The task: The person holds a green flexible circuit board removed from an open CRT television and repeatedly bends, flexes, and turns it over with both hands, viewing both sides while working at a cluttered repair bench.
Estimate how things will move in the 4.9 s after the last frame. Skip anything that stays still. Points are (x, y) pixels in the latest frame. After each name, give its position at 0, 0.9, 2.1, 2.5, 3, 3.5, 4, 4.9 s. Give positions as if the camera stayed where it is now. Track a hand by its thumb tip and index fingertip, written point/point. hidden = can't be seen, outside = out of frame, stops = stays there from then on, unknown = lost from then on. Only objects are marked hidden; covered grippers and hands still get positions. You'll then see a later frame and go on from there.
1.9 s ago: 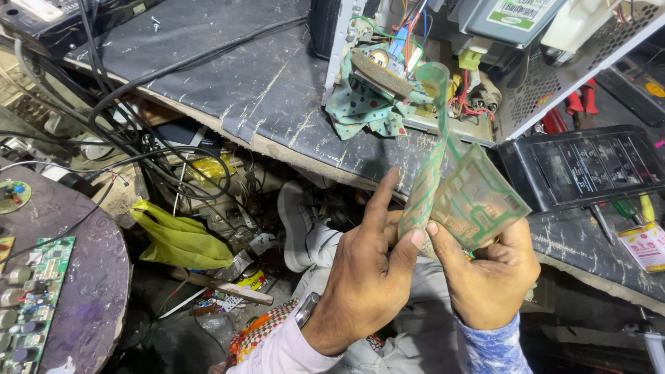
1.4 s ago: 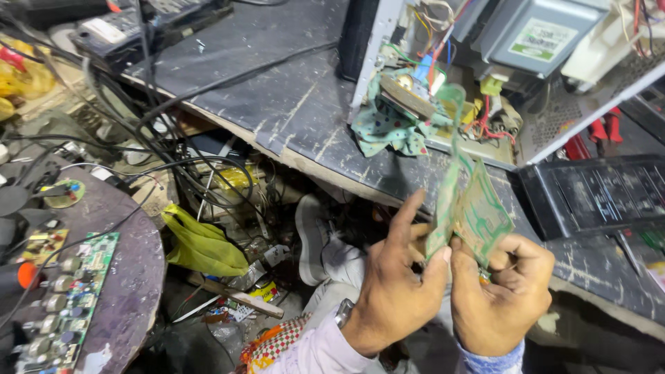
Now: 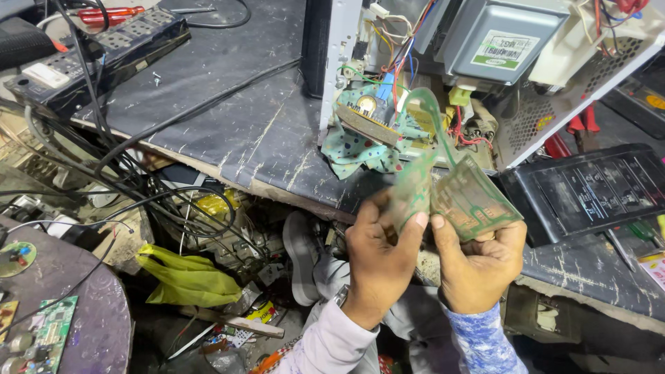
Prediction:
green flexible circuit membrane: (447, 197) (480, 180) (512, 205) (509, 205) (494, 208) (497, 213) (492, 221) (492, 221)
left hand: (418, 216)/(403, 191) (435, 227)/(422, 198) (455, 247)/(426, 201) (453, 249)/(426, 206) (434, 250)/(413, 201) (438, 251)/(413, 199) (448, 265)/(417, 203) (450, 262)/(399, 193)
right hand: (439, 219)/(480, 202) (486, 223)/(495, 192) (486, 247)/(508, 208) (478, 250)/(498, 205) (479, 249)/(504, 209) (477, 258)/(552, 227) (480, 267)/(541, 243) (477, 264)/(525, 250)

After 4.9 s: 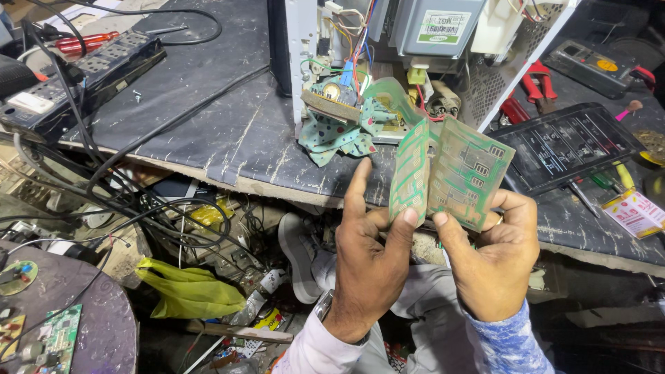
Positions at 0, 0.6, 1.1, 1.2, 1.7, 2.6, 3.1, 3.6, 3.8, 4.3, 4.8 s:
green flexible circuit membrane: (447, 175) (449, 176) (453, 181) (450, 182) (384, 182) (379, 184) (398, 172) (393, 176) stops
left hand: (414, 213)/(365, 163) (421, 215)/(376, 160) (430, 221)/(391, 167) (432, 222)/(391, 168) (410, 223)/(366, 175) (398, 221)/(377, 183) (394, 215)/(363, 153) (393, 216)/(378, 163) (395, 216)/(381, 165) (400, 209)/(391, 177) (386, 203)/(389, 184)
right hand: (441, 216)/(479, 197) (443, 217)/(486, 198) (447, 221)/(490, 203) (444, 221)/(490, 205) (422, 259)/(451, 227) (432, 210)/(424, 212) (428, 210)/(415, 211) (422, 213)/(412, 215) (421, 215)/(409, 215) (418, 216)/(416, 220) (416, 214)/(405, 213)

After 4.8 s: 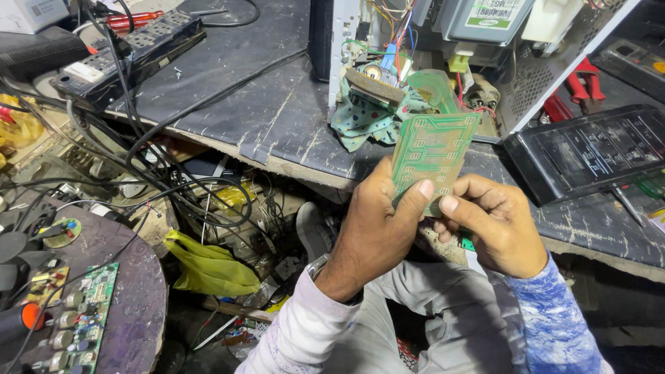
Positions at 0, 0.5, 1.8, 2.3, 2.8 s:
green flexible circuit membrane: (432, 160) (439, 146) (426, 146) (419, 156) (412, 152)
left hand: (425, 184)/(428, 166) (414, 198)/(399, 157) (373, 207)/(383, 204) (374, 197)/(383, 190) (371, 196)/(376, 194)
right hand: (450, 202)/(439, 201) (444, 192)/(440, 194) (434, 196)/(423, 200) (424, 201)/(415, 201) (424, 199)/(414, 195)

